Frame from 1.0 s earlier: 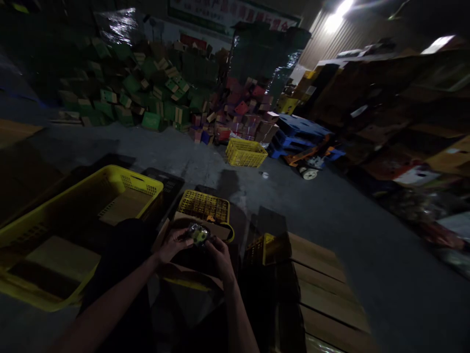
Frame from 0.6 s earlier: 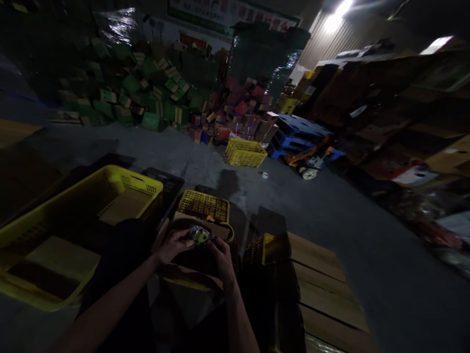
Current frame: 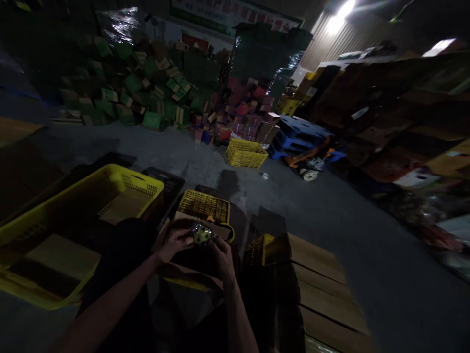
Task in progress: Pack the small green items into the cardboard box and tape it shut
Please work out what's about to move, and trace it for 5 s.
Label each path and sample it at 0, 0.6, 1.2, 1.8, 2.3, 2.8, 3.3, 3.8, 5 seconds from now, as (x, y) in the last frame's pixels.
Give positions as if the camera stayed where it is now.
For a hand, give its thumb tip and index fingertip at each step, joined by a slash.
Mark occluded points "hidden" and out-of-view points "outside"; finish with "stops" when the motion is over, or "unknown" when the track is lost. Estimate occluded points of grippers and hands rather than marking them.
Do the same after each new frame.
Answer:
left hand: (192, 238)/(190, 232) (193, 238)/(194, 234) (194, 240)/(196, 233) (193, 238)/(194, 234) (194, 241)/(196, 235) (196, 243)/(198, 238) (192, 236)/(192, 235) (193, 237)/(192, 239) (194, 240)/(196, 232)

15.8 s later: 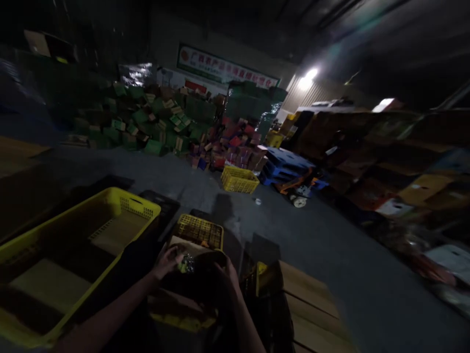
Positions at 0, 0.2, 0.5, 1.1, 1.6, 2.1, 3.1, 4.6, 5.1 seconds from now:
small green item in clear wrapper: (187, 263) (192, 257) (201, 243) (201, 238) (205, 238) (205, 234) (207, 233) (202, 238) (205, 236)
open brown cardboard box: (190, 278) (191, 277) (195, 258) (200, 243) stops
left hand: (184, 254)/(183, 248) (190, 247)/(188, 245) (198, 235)/(196, 234) (197, 231)/(197, 232) (199, 230)/(196, 232) (197, 225)/(197, 227) (199, 234)/(201, 227) (197, 228)/(195, 231) (201, 232)/(200, 231)

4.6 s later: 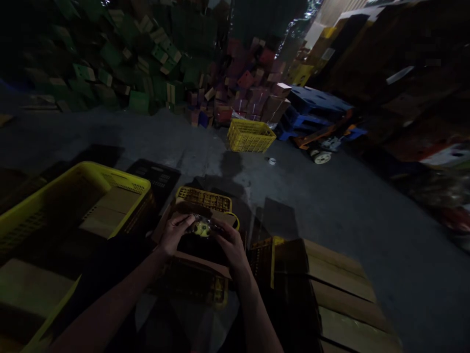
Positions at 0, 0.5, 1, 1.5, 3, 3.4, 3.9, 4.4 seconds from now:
left hand: (194, 216)/(194, 215) (199, 222)/(200, 216) (202, 228)/(203, 218) (199, 225)/(198, 218) (196, 221)/(195, 216) (194, 218)/(194, 215) (197, 220)/(197, 216) (196, 218)/(198, 215)
right hand: (213, 231)/(212, 220) (219, 226)/(217, 222) (220, 225)/(218, 221) (219, 226)/(218, 221) (211, 231)/(210, 224) (211, 230)/(210, 226) (217, 226)/(221, 213) (211, 231)/(210, 220)

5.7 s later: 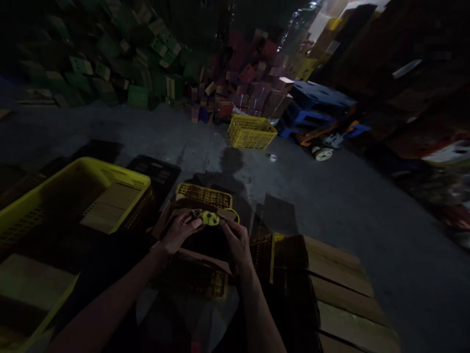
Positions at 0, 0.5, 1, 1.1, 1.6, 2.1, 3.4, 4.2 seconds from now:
right hand: (221, 221)/(216, 216) (223, 220)/(218, 220) (222, 220)/(217, 216) (222, 221)/(218, 217) (224, 220)/(219, 219) (222, 221)/(225, 206) (224, 220)/(219, 214) (213, 228)/(214, 216)

